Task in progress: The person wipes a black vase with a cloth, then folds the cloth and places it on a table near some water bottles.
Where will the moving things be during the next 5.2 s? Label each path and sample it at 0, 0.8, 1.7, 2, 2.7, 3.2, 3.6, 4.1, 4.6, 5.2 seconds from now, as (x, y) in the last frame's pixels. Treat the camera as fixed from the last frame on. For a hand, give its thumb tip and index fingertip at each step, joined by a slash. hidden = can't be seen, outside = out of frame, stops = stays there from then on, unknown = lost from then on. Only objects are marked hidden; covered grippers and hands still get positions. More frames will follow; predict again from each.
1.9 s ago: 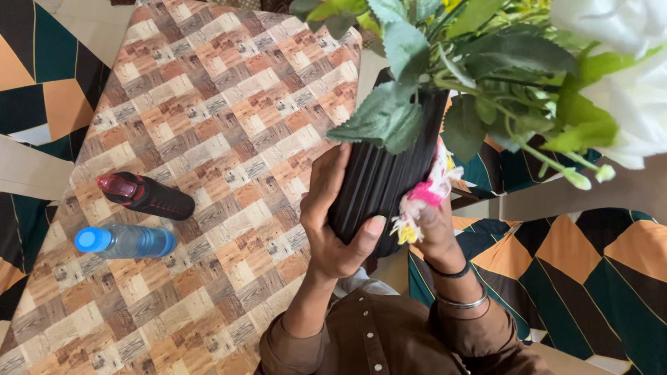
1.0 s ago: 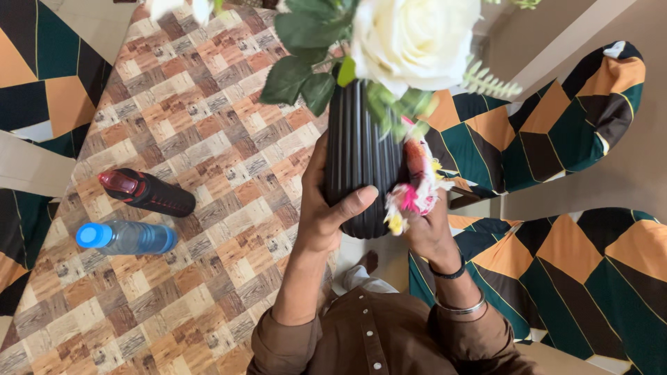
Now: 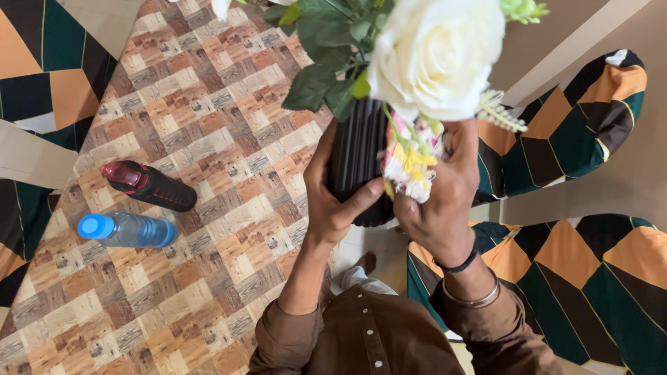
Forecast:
black ribbed vase with flowers: (363, 146) (328, 103) (355, 115) (364, 131) (348, 128) (341, 114) (351, 119) (364, 134) (382, 160) (388, 163)
pink, white and yellow checked cloth: (411, 161) (377, 194) (388, 202) (403, 168) (382, 148) (385, 206) (402, 208) (406, 195) (433, 162) (365, 251)
left hand: (380, 184)/(352, 112) (315, 127)/(315, 93) (342, 158)/(338, 100) (360, 193)/(354, 112) (340, 167)/(351, 122) (331, 143)/(337, 110) (336, 154)/(347, 116) (352, 175)/(363, 121) (372, 199)/(375, 138) (380, 190)/(360, 125)
right hand: (406, 177)/(394, 139) (372, 231)/(375, 190) (372, 218)/(376, 193) (395, 188)/(397, 158) (385, 178)/(384, 137) (372, 228)/(381, 196) (388, 219)/(404, 198) (401, 216)/(400, 189) (417, 174)/(422, 142) (418, 180)/(387, 170)

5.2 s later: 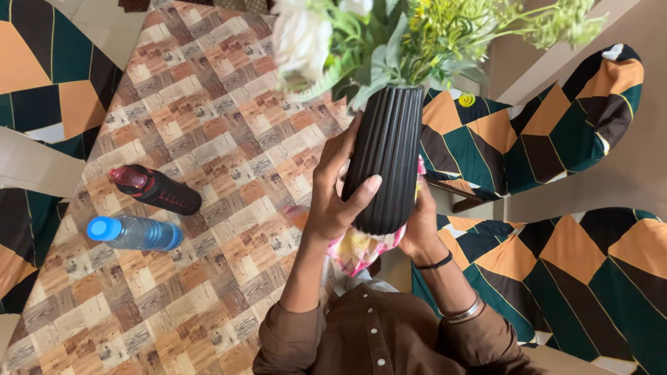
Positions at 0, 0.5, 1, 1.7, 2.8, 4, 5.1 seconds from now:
black ribbed vase with flowers: (386, 156) (368, 165) (343, 192) (292, 218) (215, 152) (203, 145) (198, 136)
pink, white and yellow checked cloth: (367, 245) (399, 195) (369, 183) hidden (297, 188) (299, 189) (303, 239)
left hand: (377, 180)/(356, 119) (389, 184)/(368, 144) (348, 198)/(339, 188) (305, 227)/(296, 220) (228, 154)/(212, 152) (222, 164)/(196, 159) (295, 239)/(287, 231)
right hand: (416, 173)/(386, 165) (406, 177)/(398, 160) (357, 191)/(357, 185) (313, 207)/(304, 203) (304, 209)/(291, 185) (305, 206)/(291, 186) (298, 234)/(291, 221)

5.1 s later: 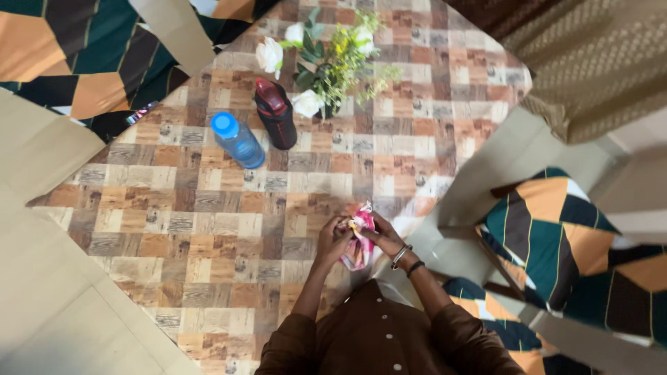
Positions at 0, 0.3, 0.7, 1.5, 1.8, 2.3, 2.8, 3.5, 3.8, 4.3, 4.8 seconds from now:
pink, white and yellow checked cloth: (360, 235) (372, 245) (389, 266) (400, 365) outside outside outside (361, 314) (431, 373) (363, 337) (391, 351)
left hand: (352, 231)/(349, 219) (366, 244)/(364, 234) (387, 282)/(382, 262) outside/(382, 368) outside outside outside (362, 320)/(369, 322) (389, 327)/(386, 326) (387, 369)/(382, 366) (353, 321)/(348, 322)
right hand: (360, 230)/(358, 213) (378, 256)/(380, 240) (396, 274)/(400, 259) outside/(411, 359) outside/(401, 373) outside outside (357, 329)/(363, 322) (441, 373)/(441, 370) (386, 308)/(386, 303) (470, 361)/(473, 355)

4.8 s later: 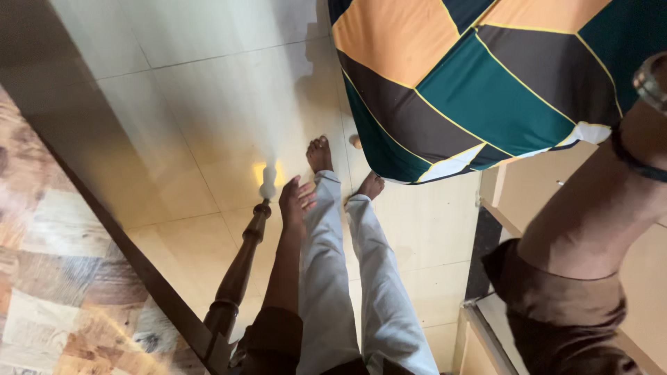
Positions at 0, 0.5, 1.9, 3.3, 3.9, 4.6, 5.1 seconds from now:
pink, white and yellow checked cloth: (354, 177) (400, 159) (476, 214) (484, 164) (489, 179) (598, 203) (445, 237)
chair with green, orange and black cover: (511, 83) (511, 83) (511, 83) (511, 83) (516, 113) (516, 125) (427, 165)
left hand: (295, 182)/(299, 179) (327, 185)/(326, 178) (377, 169)/(378, 163) (389, 132)/(360, 130) (391, 126)/(375, 132) (356, 143)/(346, 148) (257, 193)/(253, 196)
right hand: (475, 62)/(475, 47) (429, 159)/(422, 141) (464, 218)/(469, 199) (488, 134)/(492, 137) (518, 150)/(506, 158) (625, 188)/(650, 180) (455, 242)/(467, 232)

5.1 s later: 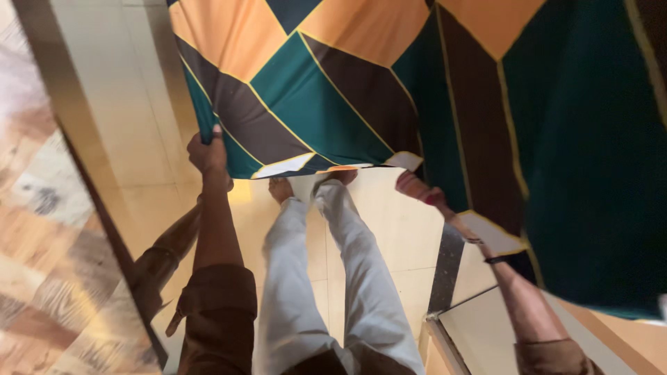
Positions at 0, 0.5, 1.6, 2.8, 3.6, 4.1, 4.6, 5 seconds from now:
pink, white and yellow checked cloth: (419, 190) (355, 212) outside (658, 347) outside outside (572, 338) (468, 356)
chair with green, orange and black cover: (406, 99) (330, 134) outside (543, 353) (390, 366) outside (366, 231) (303, 248)
left hand: (221, 128)/(216, 134) (191, 169)/(159, 166) outside (601, 340)/(640, 359) (593, 374)/(623, 372) outside (523, 342)/(499, 347) (478, 339)/outside
right hand: (429, 192)/(440, 186) (374, 222)/(384, 217) outside (666, 367)/outside outside unknown

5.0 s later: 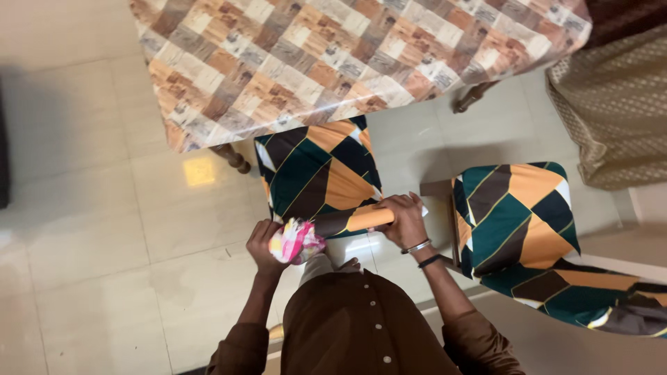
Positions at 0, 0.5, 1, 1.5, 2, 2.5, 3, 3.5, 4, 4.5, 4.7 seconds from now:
pink, white and yellow checked cloth: (297, 241) (300, 249) (294, 251) (296, 253) (296, 257) (296, 257) (292, 251) (292, 249) (292, 245) (303, 246) (369, 234)
chair with green, orange and black cover: (325, 193) (326, 203) (323, 209) (316, 216) (324, 213) (332, 209) (333, 205) (323, 201) (327, 204) (353, 200) (384, 201)
left hand: (304, 239)/(285, 229) (299, 249)/(281, 244) (288, 246)/(272, 238) (293, 248)/(275, 239) (286, 249)/(274, 240) (286, 250)/(276, 243) (280, 247)/(272, 237) (275, 243)/(272, 235) (275, 238)/(273, 227) (286, 232)/(279, 230) (375, 226)/(361, 231)
right hand: (368, 230)/(376, 209) (369, 239)/(376, 216) (364, 245)/(375, 224) (364, 246)/(374, 226) (366, 251)/(381, 228) (369, 249)/(386, 227) (368, 245)/(376, 222) (368, 242)/(370, 221) (368, 236)/(368, 215) (442, 216)/(443, 191) (561, 227)/(564, 208)

